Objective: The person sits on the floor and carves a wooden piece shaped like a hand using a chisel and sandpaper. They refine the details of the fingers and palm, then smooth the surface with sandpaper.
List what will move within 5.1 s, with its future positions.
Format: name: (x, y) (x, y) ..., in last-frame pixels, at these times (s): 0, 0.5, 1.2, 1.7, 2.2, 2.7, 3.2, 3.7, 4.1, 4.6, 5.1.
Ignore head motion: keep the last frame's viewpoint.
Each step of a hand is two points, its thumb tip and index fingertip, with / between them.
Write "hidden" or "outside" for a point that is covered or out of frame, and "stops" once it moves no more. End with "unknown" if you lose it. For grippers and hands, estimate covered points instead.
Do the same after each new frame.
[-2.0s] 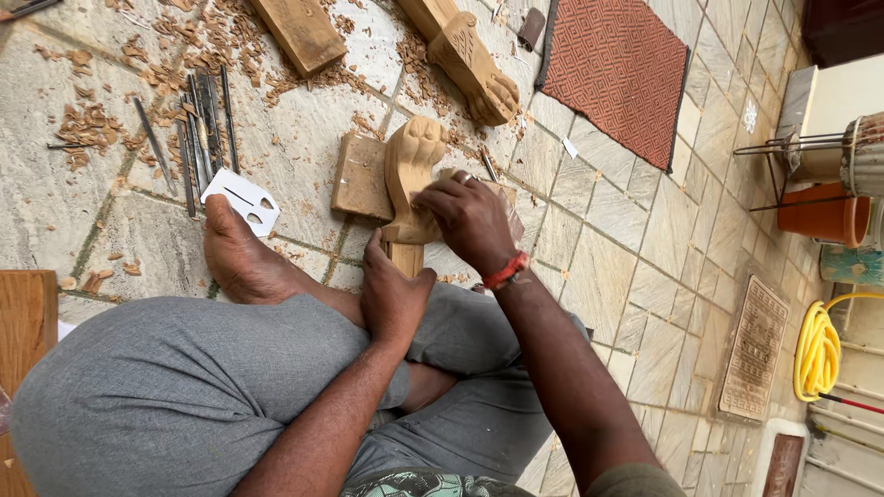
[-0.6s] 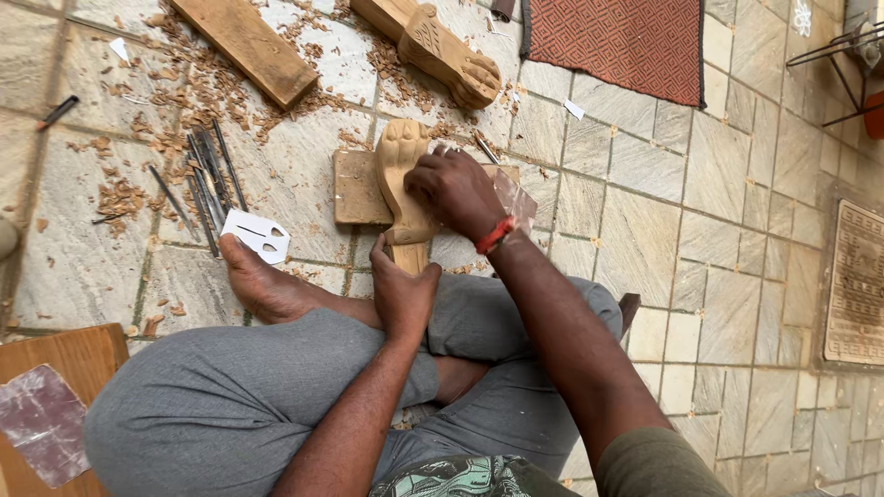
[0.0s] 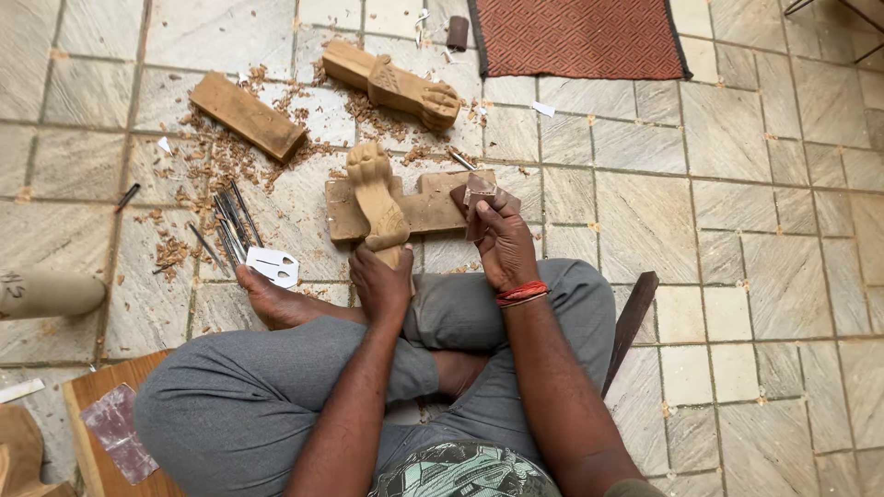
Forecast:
carved wooden paw leg: (377, 200) (399, 206) (371, 198) (361, 186) (362, 193) (358, 192) (356, 188) (356, 189) (348, 185) (356, 189) (363, 193)
small folded maroon sandpaper: (475, 195) (479, 208) (397, 172) (399, 174) (402, 199) (395, 198) (395, 195) (391, 190) (380, 194) (387, 200) (374, 181)
left hand: (408, 254)/(366, 247) (424, 262)/(387, 255) (391, 255)/(375, 250) (382, 245)/(375, 247) (380, 252)/(375, 253) (383, 257)/(376, 254) (382, 254)/(375, 252) (383, 260)/(371, 255) (381, 261)/(374, 252) (386, 254)/(369, 250) (396, 224)/(343, 203)
right hand: (483, 206)/(481, 200) (485, 203)/(483, 187) (398, 171)/(405, 172) (393, 171)/(397, 173) (394, 194)/(398, 193) (393, 196)/(397, 194) (395, 198)/(397, 195) (392, 193)/(394, 192) (379, 194)/(383, 190) (382, 202)/(388, 195) (370, 185)/(396, 187)

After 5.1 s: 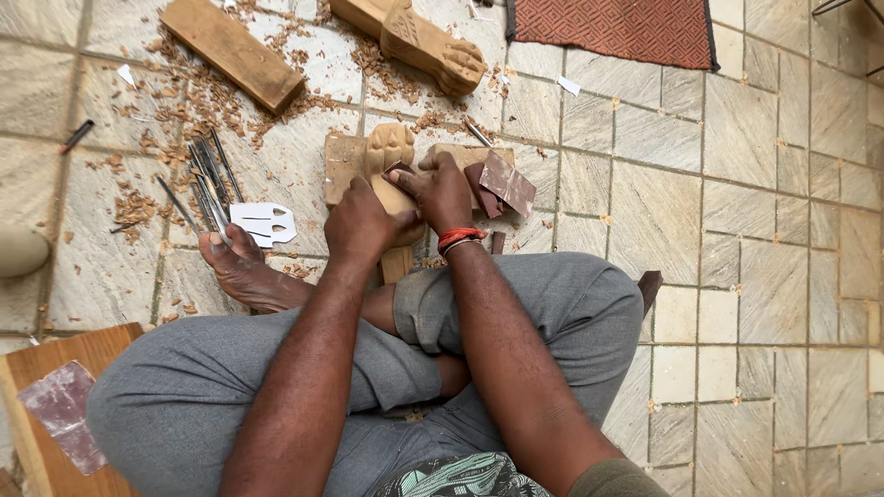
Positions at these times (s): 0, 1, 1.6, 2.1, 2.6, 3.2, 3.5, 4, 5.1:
small folded maroon sandpaper: (398, 171) (399, 182) (387, 158) (387, 189) (392, 165) (382, 186) (389, 191) (388, 198) (392, 153)
left hand: (419, 219)/(362, 192) (397, 195)/(384, 181) (384, 164)/(362, 168) (375, 197)/(365, 203) (384, 171)/(363, 175) (373, 198)/(355, 204) (377, 206)/(363, 211) (373, 202)/(365, 203) (378, 174)/(355, 180)
right hand: (394, 176)/(421, 179) (395, 191)/(401, 181) (388, 163)/(418, 175) (393, 199)/(418, 201) (392, 169)/(418, 172) (387, 193)/(417, 198) (392, 201)/(417, 203) (393, 202)/(415, 201) (391, 170)/(419, 179)

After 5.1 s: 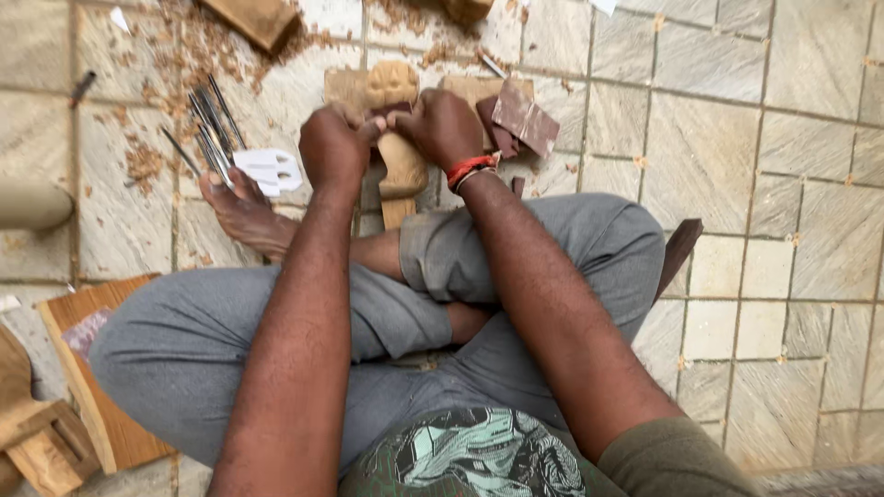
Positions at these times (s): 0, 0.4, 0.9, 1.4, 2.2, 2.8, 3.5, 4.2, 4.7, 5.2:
small folded maroon sandpaper: (391, 110) (393, 156) (389, 112) (397, 165) (412, 114) (415, 87) (408, 106) (409, 143) (413, 95) (422, 93)
left hand: (378, 134)/(355, 143) (383, 165)/(372, 172) (381, 123)/(359, 136) (387, 166)/(374, 173) (398, 122)/(377, 128) (400, 106)/(377, 112) (401, 121)/(378, 128) (406, 164)/(383, 158) (392, 130)/(371, 91) (385, 130)/(371, 90)
right hand: (392, 128)/(423, 137) (401, 165)/(432, 162) (390, 119)/(419, 121) (406, 166)/(433, 166) (407, 123)/(432, 130) (410, 100)/(434, 114) (407, 116)/(435, 121) (409, 149)/(419, 132) (416, 80)/(425, 92) (420, 69)/(421, 90)

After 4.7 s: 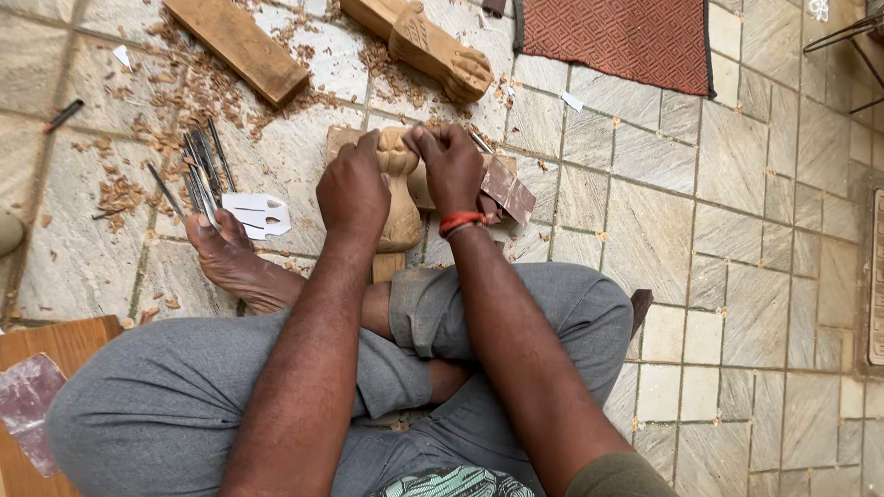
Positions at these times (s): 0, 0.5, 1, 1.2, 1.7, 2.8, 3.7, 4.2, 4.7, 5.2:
small folded maroon sandpaper: (412, 141) (420, 140) (433, 144) (421, 121) (406, 144) (405, 130) (405, 114) (405, 139) (407, 130) (402, 136)
left hand: (387, 171)/(370, 132) (379, 170)/(370, 130) (382, 176)/(367, 134) (380, 171)/(370, 135) (379, 161)/(373, 131) (378, 165)/(373, 139) (372, 159)/(372, 136) (377, 162)/(371, 133) (379, 172)/(371, 136) (384, 179)/(370, 137)
right hand: (417, 127)/(423, 139) (422, 118)/(419, 136) (438, 122)/(438, 141) (412, 124)/(430, 132) (403, 147)/(415, 147) (407, 131)/(416, 134) (405, 127)/(413, 130) (404, 142)/(420, 148) (402, 133)/(414, 143) (397, 140)/(416, 152)

